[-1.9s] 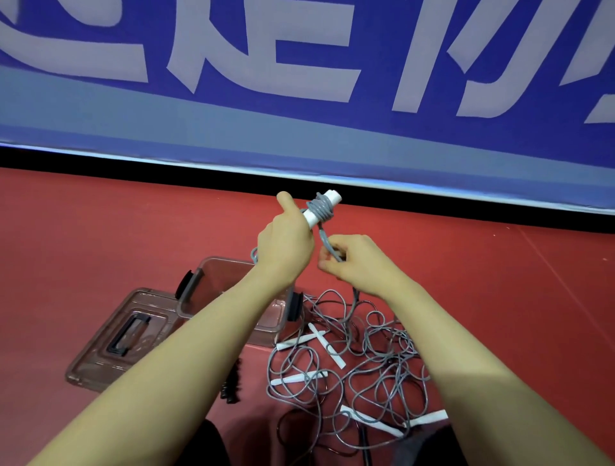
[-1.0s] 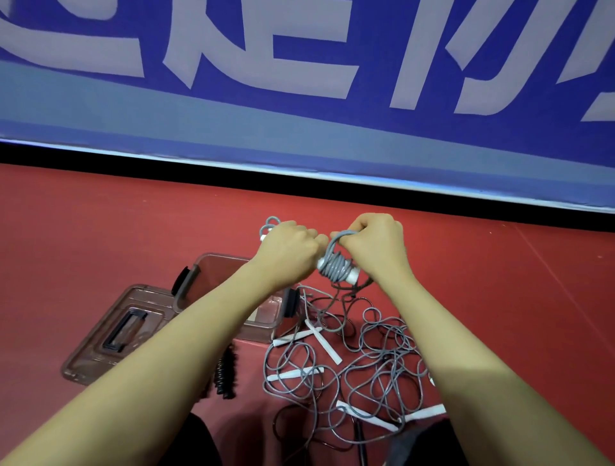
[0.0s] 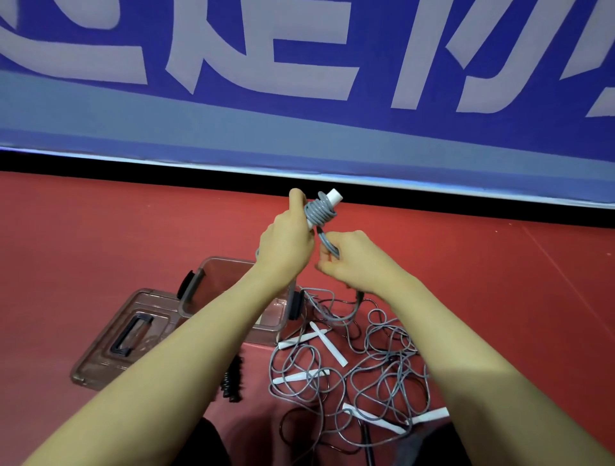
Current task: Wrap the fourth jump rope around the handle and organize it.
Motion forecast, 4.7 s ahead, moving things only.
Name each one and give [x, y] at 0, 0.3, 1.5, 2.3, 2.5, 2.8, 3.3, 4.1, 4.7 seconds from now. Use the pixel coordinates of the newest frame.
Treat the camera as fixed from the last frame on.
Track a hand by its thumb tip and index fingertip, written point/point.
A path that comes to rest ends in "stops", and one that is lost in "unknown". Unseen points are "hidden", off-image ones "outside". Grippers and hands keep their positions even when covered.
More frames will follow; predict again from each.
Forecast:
gray jump rope with white handles: [317, 211] [314, 230] [329, 230] [318, 227] [322, 244] [320, 250] [337, 280] [317, 201] [321, 261]
left hand: [304, 219]/[300, 203] [286, 235]/[290, 228] [334, 228]/[317, 211] [306, 231]/[297, 214] [299, 238]/[303, 225] [299, 266]/[288, 242] [303, 264]/[306, 263] [310, 226]/[296, 230] [292, 254]/[294, 250]
right hand: [321, 261]/[326, 262] [330, 241]/[322, 246] [346, 235]/[348, 236] [346, 252]/[335, 250] [338, 233]/[332, 221] [326, 224]/[328, 233] [332, 230]/[358, 220] [326, 238]/[334, 235] [337, 239]/[329, 233]

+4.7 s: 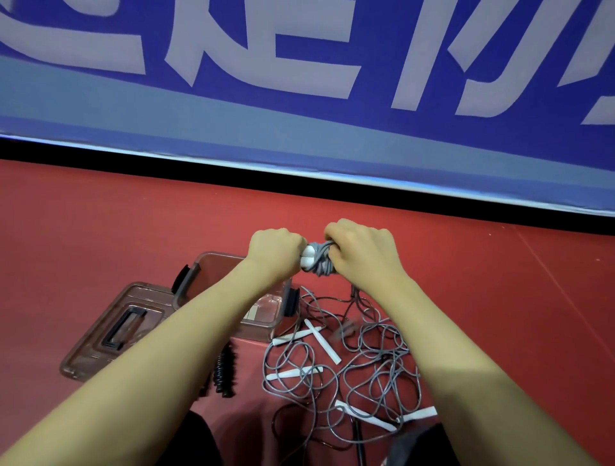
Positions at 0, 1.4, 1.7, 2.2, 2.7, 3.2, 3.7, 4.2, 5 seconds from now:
gray jump rope with white handles: [319, 258] [316, 208] [319, 241] [340, 276] [338, 216] [321, 216] [313, 249] [328, 274] [322, 248]
left hand: [290, 250]/[292, 247] [304, 224]/[287, 219] [293, 237]/[290, 232] [316, 256]/[311, 262] [335, 231]/[328, 219] [302, 224]/[288, 204] [289, 239]/[295, 211] [295, 255]/[317, 223] [281, 221]/[291, 193]
right hand: [336, 236]/[328, 231] [329, 240]/[334, 241] [343, 237]/[333, 228] [340, 227]/[359, 234] [347, 228]/[349, 224] [319, 251]/[327, 253] [325, 244]/[324, 248] [336, 248]/[324, 254] [328, 234]/[323, 227]

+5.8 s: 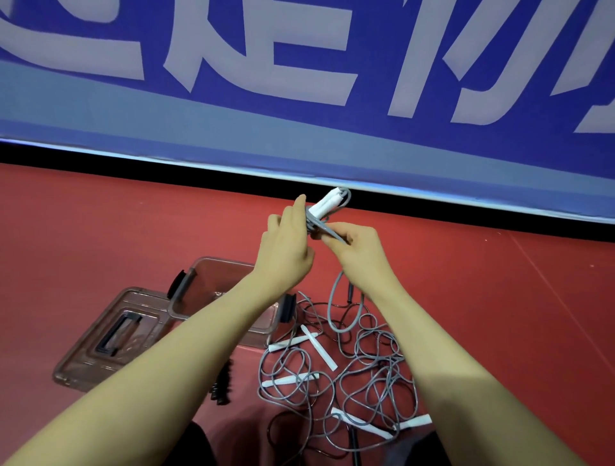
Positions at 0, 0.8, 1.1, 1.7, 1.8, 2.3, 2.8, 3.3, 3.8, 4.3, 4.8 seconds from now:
gray jump rope with white handles: [314, 219] [311, 219] [314, 265] [322, 290] [320, 281] [304, 237] [316, 227] [331, 224] [321, 228] [327, 221] [321, 228]
left hand: [301, 242]/[301, 194] [314, 236]/[311, 219] [319, 280]/[326, 272] [302, 287]/[304, 279] [300, 279]/[301, 267] [298, 241]/[298, 224] [325, 248]/[316, 217] [326, 246]/[327, 196] [328, 247]/[316, 207] [328, 226]/[318, 184] [315, 245]/[300, 202]
right hand: [325, 235]/[311, 230] [318, 254]/[328, 275] [340, 253]/[361, 269] [341, 260]/[339, 261] [338, 261]/[339, 261] [314, 242]/[325, 246] [328, 219]/[319, 234] [336, 219]/[346, 241] [339, 233]/[329, 215] [342, 222]/[331, 214] [335, 224]/[330, 223]

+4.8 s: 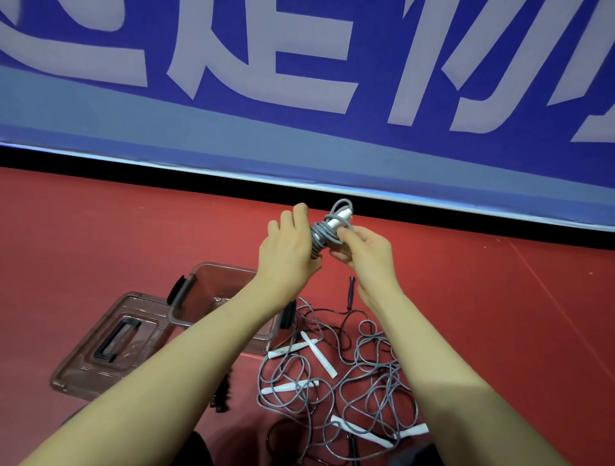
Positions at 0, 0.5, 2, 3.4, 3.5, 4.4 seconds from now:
gray jump rope with white handles: [322, 235] [319, 234] [332, 250] [319, 248] [320, 251] [333, 250]
left hand: [316, 251]/[301, 209] [314, 251]/[309, 210] [322, 267]/[322, 235] [287, 267]/[295, 256] [290, 261]/[297, 257] [346, 253]/[327, 249]
right hand: [336, 231]/[331, 231] [333, 237]/[320, 219] [346, 232]/[358, 239] [333, 247]/[326, 238] [333, 249]/[327, 242] [345, 244]/[341, 232]

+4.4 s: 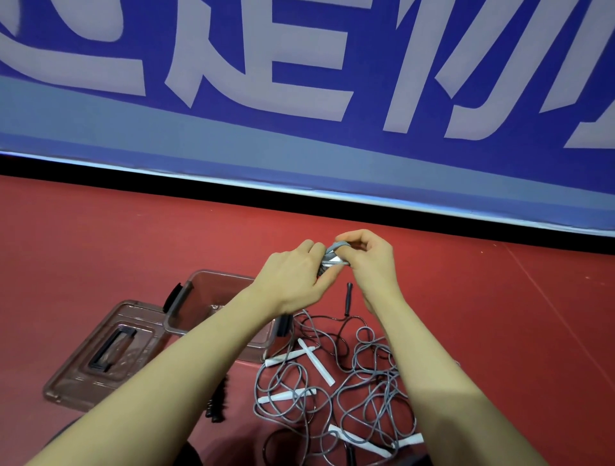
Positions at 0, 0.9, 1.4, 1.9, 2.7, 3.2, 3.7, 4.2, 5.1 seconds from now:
gray jump rope with white handles: [328, 258] [320, 250] [313, 253] [323, 246] [313, 247] [315, 245] [317, 248] [315, 243] [301, 252]
left hand: [341, 261]/[322, 257] [324, 248]/[318, 247] [333, 243]/[310, 258] [324, 240]/[317, 259] [328, 244]/[308, 243] [323, 241]/[300, 247] [320, 250]/[307, 251] [323, 241]/[312, 241] [302, 263]/[293, 247]
right hand: [340, 252]/[335, 240] [339, 257]/[330, 242] [334, 250]/[330, 234] [336, 244]/[328, 230] [337, 243]/[328, 237] [335, 243]/[324, 240] [335, 248]/[330, 230] [334, 250]/[327, 234] [327, 253]/[327, 256]

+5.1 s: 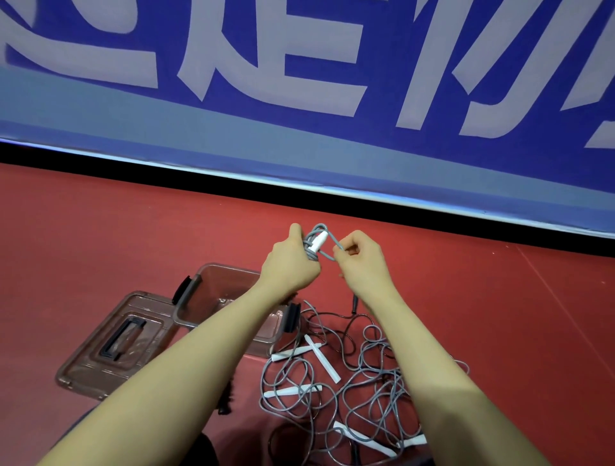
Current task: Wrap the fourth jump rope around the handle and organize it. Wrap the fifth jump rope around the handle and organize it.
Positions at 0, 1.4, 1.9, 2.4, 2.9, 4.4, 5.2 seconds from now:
gray jump rope with white handles: [312, 248] [329, 263] [314, 270] [284, 277] [245, 347] [235, 388] hidden
gray jump rope with white handles: [293, 378] [293, 378] [293, 378] [293, 378] [293, 378] [302, 386] [305, 362]
left hand: [312, 259]/[304, 243] [334, 266]/[321, 248] [316, 279]/[305, 266] [290, 279]/[279, 273] [253, 356]/[240, 343] [289, 366]/[289, 362] [315, 299]/[313, 300]
right hand: [338, 250]/[339, 253] [377, 220]/[359, 234] [351, 244]/[340, 238] [305, 284]/[293, 276] [262, 350]/[249, 344] [312, 362]/[309, 357] [334, 310]/[329, 309]

